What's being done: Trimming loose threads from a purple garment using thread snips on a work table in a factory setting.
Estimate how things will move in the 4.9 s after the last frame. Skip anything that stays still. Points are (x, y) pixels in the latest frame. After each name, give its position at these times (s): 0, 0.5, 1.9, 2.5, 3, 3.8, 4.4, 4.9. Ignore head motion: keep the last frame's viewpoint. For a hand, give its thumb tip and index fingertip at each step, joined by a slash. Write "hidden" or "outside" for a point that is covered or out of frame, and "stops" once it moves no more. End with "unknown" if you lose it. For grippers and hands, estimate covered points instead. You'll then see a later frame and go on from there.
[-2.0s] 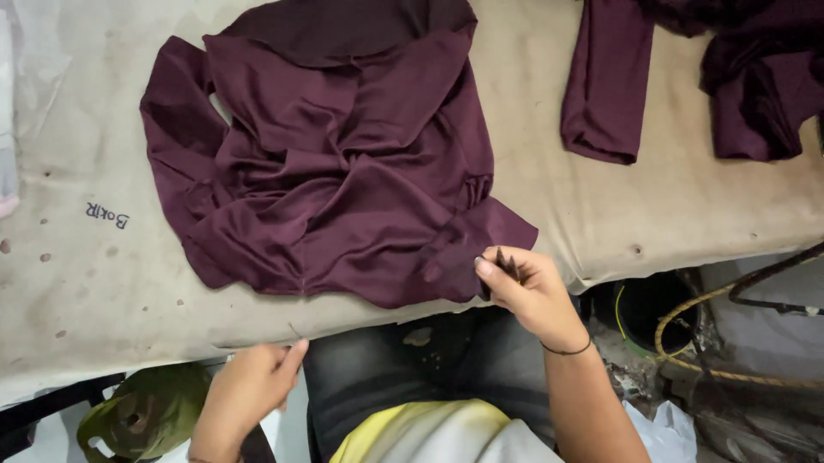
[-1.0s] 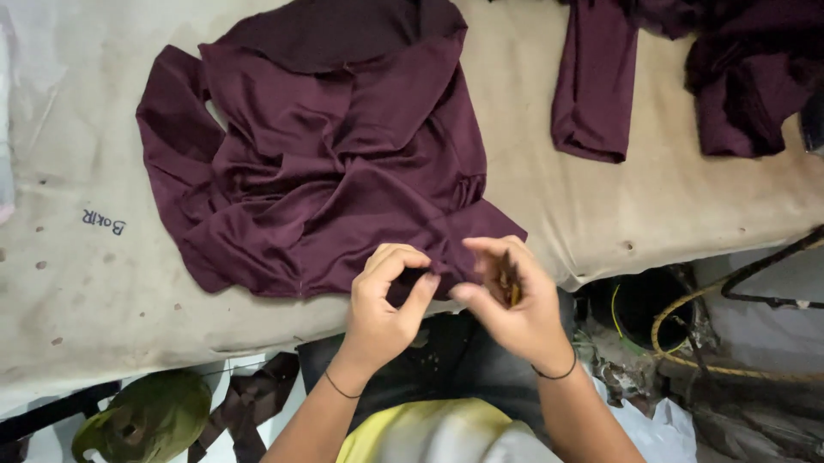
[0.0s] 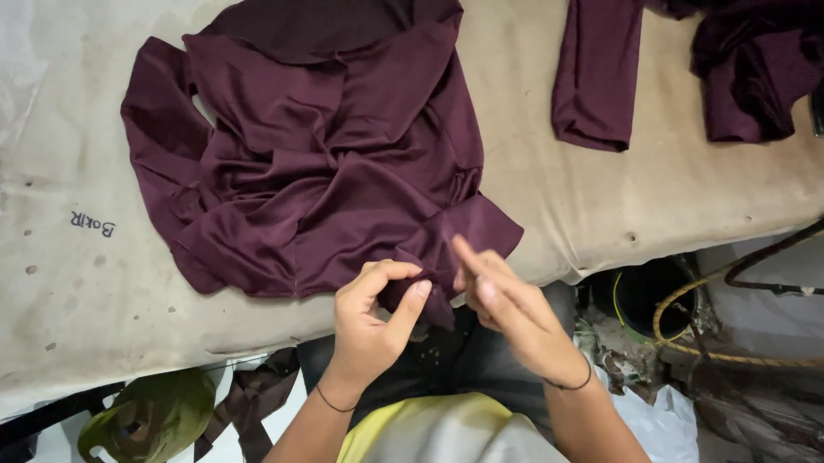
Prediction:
yellow-handled thread snips: hidden hidden (498, 285) (571, 271) (519, 295) (527, 283) (520, 273) (554, 253)
left hand: (424, 285)/(421, 278) (438, 293)/(438, 290) (443, 297)/(440, 294) (455, 295)/(436, 252) (452, 286)/(448, 255) (440, 314)/(436, 297) (436, 317)/(424, 322) (158, 194)/(157, 199)
right hand: (484, 284)/(458, 236) (463, 302)/(459, 290) (463, 280)/(466, 288) (551, 251)/(546, 247) (488, 301)/(502, 250) (493, 265)/(499, 268) (508, 283)/(497, 245) (640, 167)/(673, 169)

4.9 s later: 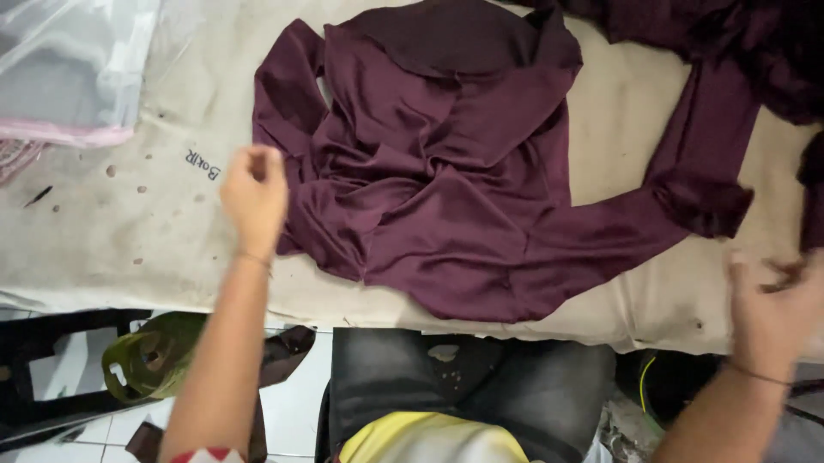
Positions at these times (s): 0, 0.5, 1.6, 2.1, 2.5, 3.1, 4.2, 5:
purple long-sleeved blouse: (435, 174) (438, 168) (457, 180) (465, 179) (463, 179) (468, 183) (437, 175) (444, 200)
yellow-handled thread snips: (621, 313) (643, 307) (538, 323) (534, 329) (533, 332) (523, 330) (568, 305) (602, 87)
left hand: (277, 154)/(273, 158) (291, 74)/(288, 70) (487, 286)/(484, 283) (434, 274)/(439, 274) (443, 281)/(451, 279) (434, 275)/(442, 297) (333, 246)/(312, 212) (341, 55)/(329, 43)
right hand: (729, 254)/(764, 265) (620, 288)/(634, 281) (503, 304)/(512, 289) (523, 298)/(523, 302) (527, 299)/(519, 297) (518, 311)/(527, 328) (544, 310)/(557, 288) (580, 77)/(583, 101)

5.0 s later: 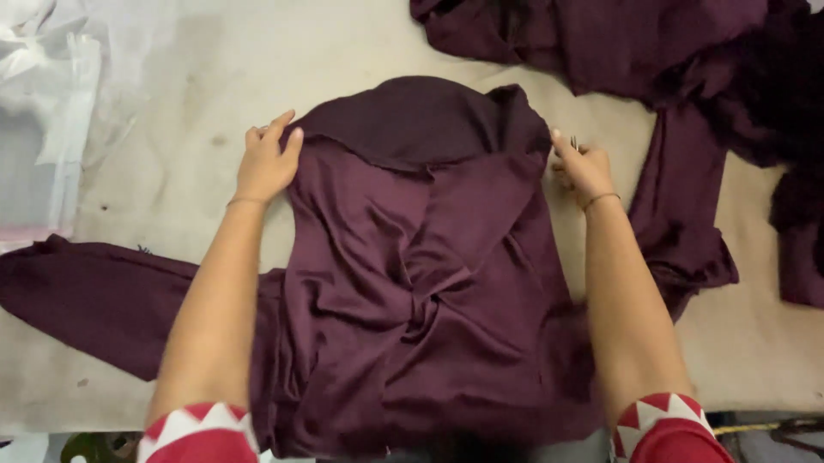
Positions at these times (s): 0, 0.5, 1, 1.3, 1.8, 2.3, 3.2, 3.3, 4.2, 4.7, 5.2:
purple long-sleeved blouse: (422, 270) (434, 157) (432, 187) (427, 221) (425, 232) (431, 226) (428, 232) (428, 232) (449, 268) (445, 282) (446, 282)
yellow-handled thread snips: (574, 145) (606, 212) (638, 282) (659, 325) (646, 327) (633, 330) (587, 316) (581, 322) (508, 397) (498, 406) (492, 406)
left hand: (302, 135)/(289, 119) (195, 12)/outside (118, 249)/(138, 222) (192, 337)/(202, 310) (218, 345)/(215, 319) (227, 316)/(230, 324) (385, 314)/(378, 280) (423, 314)/(417, 279) (448, 391)/(464, 378) (445, 399)/(471, 389) (444, 401)/(475, 391)
right hand: (551, 137)/(556, 157) (753, 6)/(759, 14) (730, 245)/(740, 247) (649, 315)/(645, 304) (624, 361)/(640, 331) (601, 327)/(605, 329) (573, 317)/(568, 284) (533, 316)/(526, 284) (508, 395)/(504, 382) (499, 401)/(494, 397) (498, 404)/(494, 403)

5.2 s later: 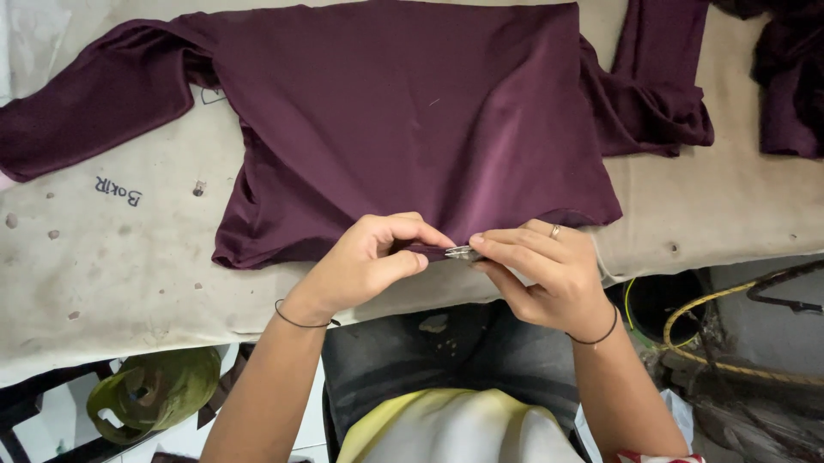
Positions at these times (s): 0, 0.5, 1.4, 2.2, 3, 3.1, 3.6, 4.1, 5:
purple long-sleeved blouse: (409, 129) (410, 128) (404, 130) (406, 140) (404, 145) (405, 143) (406, 138) (402, 138) (409, 140)
yellow-handled thread snips: (472, 255) (498, 254) (512, 252) (473, 263) (506, 264) (498, 272) (584, 227) (587, 206) (556, 177)
left hand: (426, 262)/(456, 248) (420, 256)/(454, 238) (402, 271)/(445, 236) (408, 269)/(436, 252) (414, 278)/(446, 259) (416, 280)/(443, 253) (336, 262)/(335, 268) (340, 245)/(347, 243) (344, 274)/(349, 268)
right hand: (479, 253)/(474, 249) (494, 253)/(489, 238) (475, 244)/(471, 231) (474, 263)/(465, 240) (461, 279)/(469, 228) (463, 267)/(461, 238) (546, 220)/(550, 217) (553, 199)/(565, 183) (500, 186)/(506, 185)

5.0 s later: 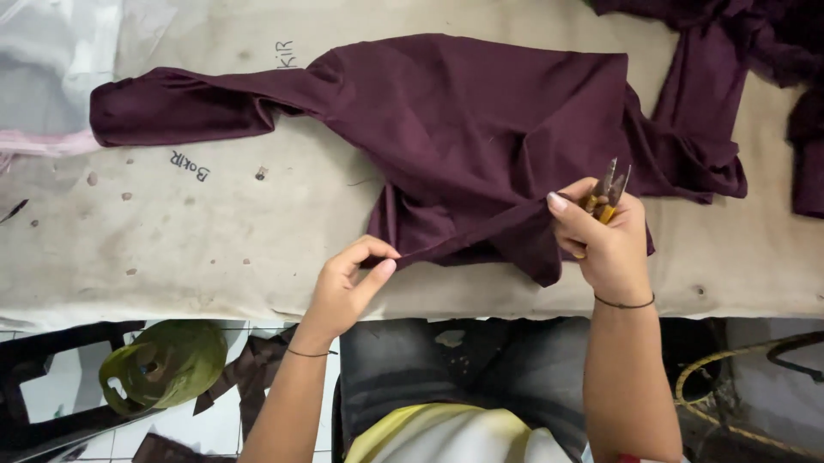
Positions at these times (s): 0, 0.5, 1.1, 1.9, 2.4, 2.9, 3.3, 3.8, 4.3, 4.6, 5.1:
purple long-sleeved blouse: (476, 148) (482, 147) (492, 150) (498, 154) (513, 145) (512, 147) (522, 140) (527, 142) stops
yellow-handled thread snips: (605, 198) (551, 195) (519, 277) (502, 293) (522, 278) (531, 244) (551, 278) (532, 280) (536, 286) (533, 287) (555, 288)
left hand: (395, 263)/(400, 259) (401, 241)/(386, 251) (411, 242)/(402, 228) (431, 262)/(423, 245) (448, 243)/(452, 239) (468, 243)/(476, 253) (462, 232)/(481, 251) (470, 246)/(453, 286) (475, 248)/(466, 285) (479, 250)/(455, 292) (483, 250)/(450, 289)
right hand: (550, 201)/(556, 201) (546, 213)/(561, 173) (484, 279)/(503, 232) (480, 293)/(494, 282) (494, 276)/(499, 259) (501, 236)/(500, 231) (524, 275)/(546, 241) (503, 281)/(523, 253) (507, 285)/(527, 262) (508, 287)/(524, 263) (517, 291)/(538, 252)

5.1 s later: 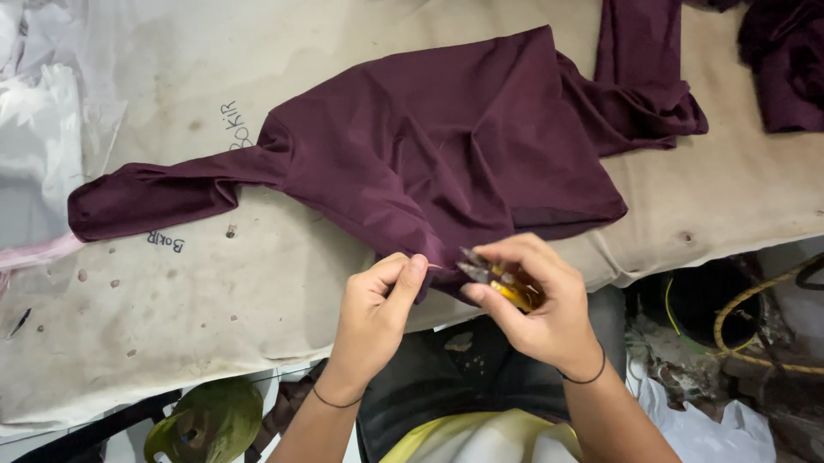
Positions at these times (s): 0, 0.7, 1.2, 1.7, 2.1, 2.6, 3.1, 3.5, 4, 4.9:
purple long-sleeved blouse: (438, 149) (448, 145) (453, 148) (454, 148) (452, 149) (454, 151) (456, 150) (457, 152) (456, 151) (433, 154)
yellow-handled thread snips: (498, 280) (518, 283) (490, 274) (472, 273) (464, 278) (509, 307) (505, 311) (501, 308) (527, 267) (493, 275)
left hand: (422, 260)/(399, 306) (422, 270)/(429, 265) (435, 274)/(447, 277) (438, 272)/(452, 280) (436, 268)/(458, 278) (441, 273)/(457, 285) (447, 278)/(461, 290) (444, 276)/(462, 290) (438, 275)/(455, 290) (372, 267)/(376, 260)
right hand: (463, 292)/(474, 250) (495, 280)/(502, 236) (485, 282)/(500, 263) (478, 274)/(483, 265) (481, 274)/(475, 269) (483, 310)/(493, 285) (483, 314)/(492, 291) (477, 310)/(484, 290) (504, 284)/(513, 253) (431, 287)/(444, 232)

